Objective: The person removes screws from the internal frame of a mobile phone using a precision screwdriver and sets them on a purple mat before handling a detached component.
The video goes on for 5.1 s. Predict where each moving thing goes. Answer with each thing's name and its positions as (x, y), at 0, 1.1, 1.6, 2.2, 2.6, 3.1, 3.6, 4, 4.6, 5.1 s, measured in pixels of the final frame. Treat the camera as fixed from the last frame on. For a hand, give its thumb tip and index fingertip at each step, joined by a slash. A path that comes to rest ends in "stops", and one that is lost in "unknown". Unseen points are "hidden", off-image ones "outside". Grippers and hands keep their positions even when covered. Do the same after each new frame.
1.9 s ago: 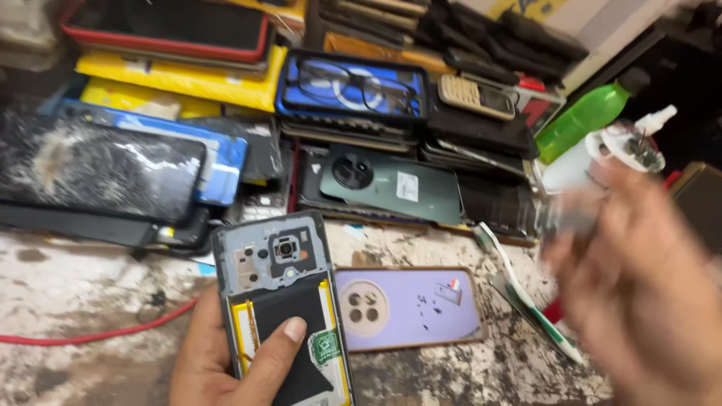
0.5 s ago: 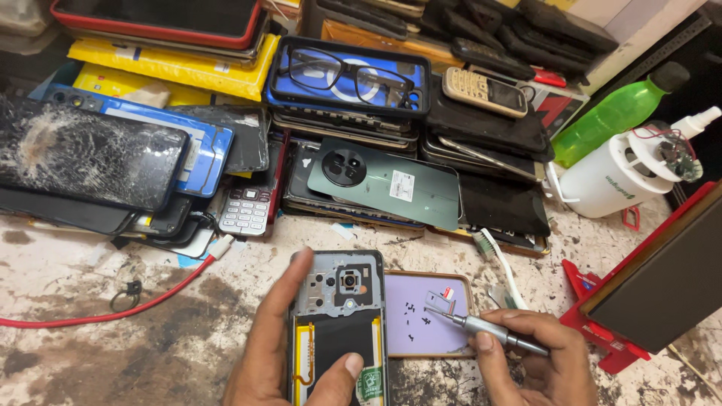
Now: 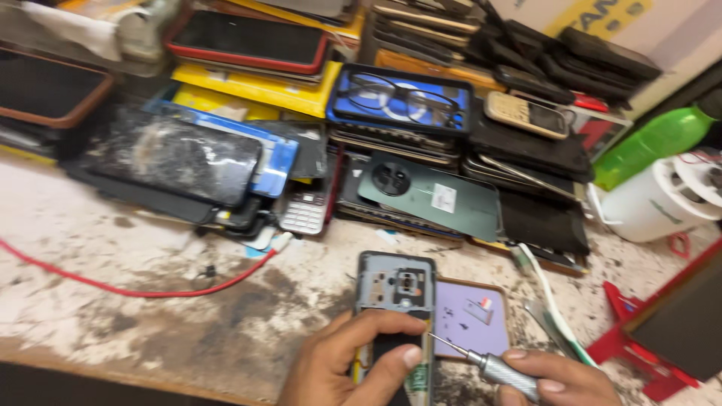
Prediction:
opened smartphone with exposed battery: (393, 336) (403, 340) (403, 346) (402, 349) (401, 352) (396, 358) (402, 357) (394, 350) (396, 355) (396, 347)
silver precision screwdriver: (503, 372) (506, 365) (504, 358) (494, 355) (485, 354) (471, 331) (485, 320) (475, 314) (499, 325) (549, 341)
left hand: (409, 355)/(411, 330) (412, 347)/(420, 308) (413, 351)/(421, 304) (409, 354)/(419, 308) (408, 357)/(417, 310) (403, 347)/(415, 299) (400, 350)/(408, 300) (392, 343)/(401, 293) stops
right hand: (532, 385)/(547, 375) (533, 374)/(523, 357) (499, 360)/(524, 368) (499, 398)/(499, 375) (494, 404)/(501, 393) (503, 379)/(487, 332) (501, 337)/(497, 303) (487, 335)/(483, 296) (476, 326)/(472, 282) (544, 348)/(554, 326)

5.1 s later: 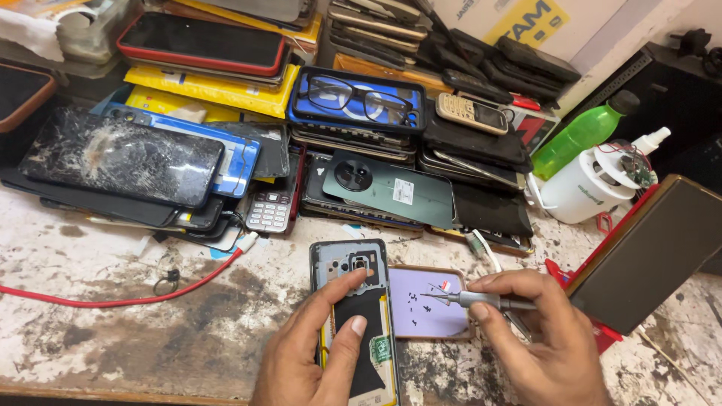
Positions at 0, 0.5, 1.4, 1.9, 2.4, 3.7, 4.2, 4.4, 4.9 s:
opened smartphone with exposed battery: (354, 326) (353, 325) (351, 331) (354, 334) (300, 284) (301, 290) (297, 296) (298, 294) (301, 287)
silver precision screwdriver: (485, 300) (460, 290) (441, 324) (442, 327) (471, 346) (410, 330) (414, 338) (413, 338) (418, 325)
left hand: (353, 320)/(355, 273) (352, 321)/(359, 281) (361, 319)/(364, 315) (364, 322)/(366, 315) (314, 317)/(285, 236) (312, 327)/(282, 239) (313, 326)/(276, 234) stops
right hand: (482, 307)/(488, 286) (451, 304)/(456, 281) (439, 332)/(466, 312) (437, 336)/(464, 317) (471, 348)/(501, 335) (416, 348)/(420, 327) (440, 364)/(410, 338) (431, 373)/(412, 357) (429, 341)/(424, 307)

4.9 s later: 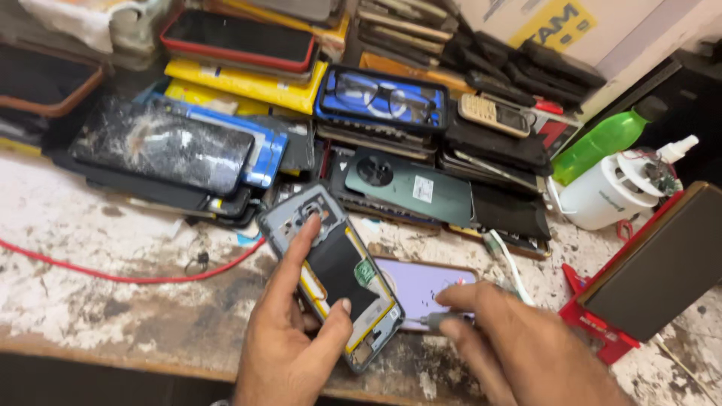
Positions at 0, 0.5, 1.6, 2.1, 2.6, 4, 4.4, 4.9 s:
opened smartphone with exposed battery: (333, 274) (327, 269) (329, 294) (362, 306) (354, 306) (323, 262) (320, 263) (320, 257)
silver precision screwdriver: (442, 321) (463, 299) (479, 311) (462, 313) (448, 313) (420, 354) stops
left hand: (344, 309)/(313, 221) (338, 306)/(301, 216) (337, 305)/(329, 237) (374, 312)/(382, 298) (366, 308)/(370, 299) (330, 306)/(306, 218) stops
right hand: (452, 338)/(449, 304) (482, 327)/(482, 308) (475, 321)/(487, 312) (457, 314)/(488, 305) (437, 317)/(468, 304) (430, 381)/(428, 346) (434, 381)/(436, 344) (427, 375)/(426, 331)

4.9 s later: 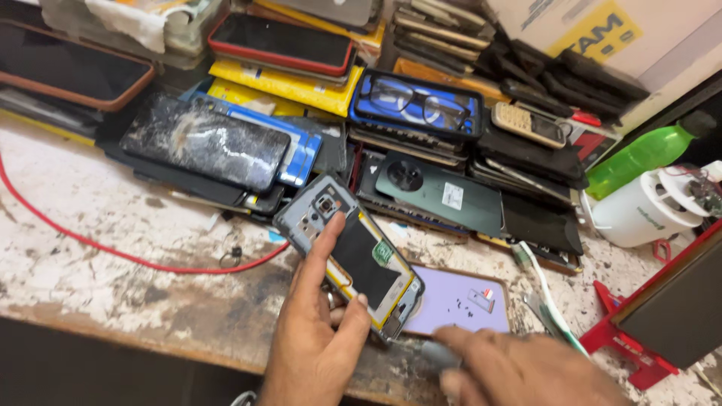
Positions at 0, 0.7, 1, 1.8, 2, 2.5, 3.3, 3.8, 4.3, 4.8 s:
opened smartphone with exposed battery: (351, 255) (344, 256) (345, 258) (384, 292) (374, 291) (381, 297) (358, 264) (356, 266) (367, 255) (350, 263)
silver precision screwdriver: (444, 356) (434, 363) (582, 335) (516, 331) (474, 321) (467, 330) (455, 359) (437, 363) (425, 359) (426, 359)
left hand: (361, 300)/(338, 214) (356, 299)/(329, 218) (353, 304)/(327, 223) (390, 303)/(396, 285) (389, 307)/(393, 291) (387, 305)/(393, 299) (358, 302)/(350, 227) (355, 306)/(351, 225) (363, 295)/(351, 220) (355, 301)/(335, 221)
right hand: (451, 381)/(451, 337) (432, 381)/(444, 351) (567, 334)/(576, 326) (511, 324)/(528, 317) (467, 316)/(490, 305) (458, 329)/(482, 313) (449, 374)/(460, 357) (432, 379)/(438, 353) (441, 384)/(461, 359) (440, 384)/(447, 339)

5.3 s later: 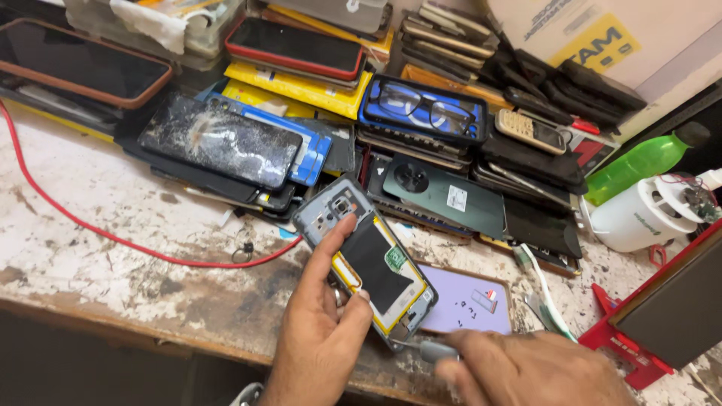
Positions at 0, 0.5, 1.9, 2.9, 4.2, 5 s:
opened smartphone with exposed battery: (367, 259) (358, 257) (362, 262) (362, 268) (395, 290) (397, 293)
silver precision screwdriver: (440, 353) (430, 353) (564, 329) (504, 332) (467, 306) (470, 311)
left hand: (367, 299)/(350, 223) (361, 298)/(342, 221) (356, 294)/(339, 222) (355, 304)/(346, 227) (403, 295)/(407, 291) (404, 299)/(409, 293)
right hand: (449, 369)/(470, 352) (458, 387)/(440, 355) (562, 333)/(569, 321) (508, 344)/(504, 336) (469, 311)/(475, 303) (472, 316)/(476, 310)

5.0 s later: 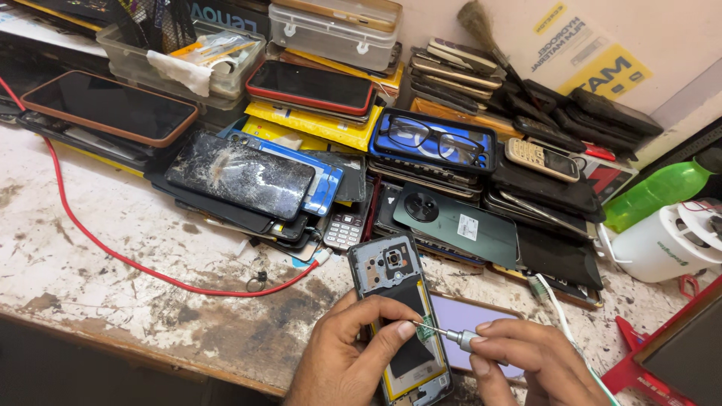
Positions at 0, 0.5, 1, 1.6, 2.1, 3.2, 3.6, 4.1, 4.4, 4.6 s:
opened smartphone with exposed battery: (399, 321) (404, 326) (407, 329) (409, 334) (393, 319) (349, 295) (358, 297) (345, 302) (341, 308) (343, 310)
silver precision screwdriver: (475, 343) (487, 319) (457, 312) (458, 304) (445, 290) (538, 346) (572, 367) outside (598, 385) outside
left hand: (406, 328)/(412, 321) (405, 332)/(411, 325) (410, 340)/(414, 336) (408, 340)/(416, 336) (392, 328)/(398, 323) (366, 324)/(367, 316) (357, 317)/(359, 311) (344, 321)/(343, 316) (340, 322)/(338, 319) (335, 321)/(334, 317)
right hand: (477, 348)/(480, 341) (488, 321)/(496, 314) (455, 329)/(458, 313) (476, 321)/(491, 299) (462, 327)/(480, 302) (473, 337)/(451, 316) (558, 363)/(587, 351) outside/(716, 385) (588, 385)/(586, 351) (616, 366)/(578, 358)

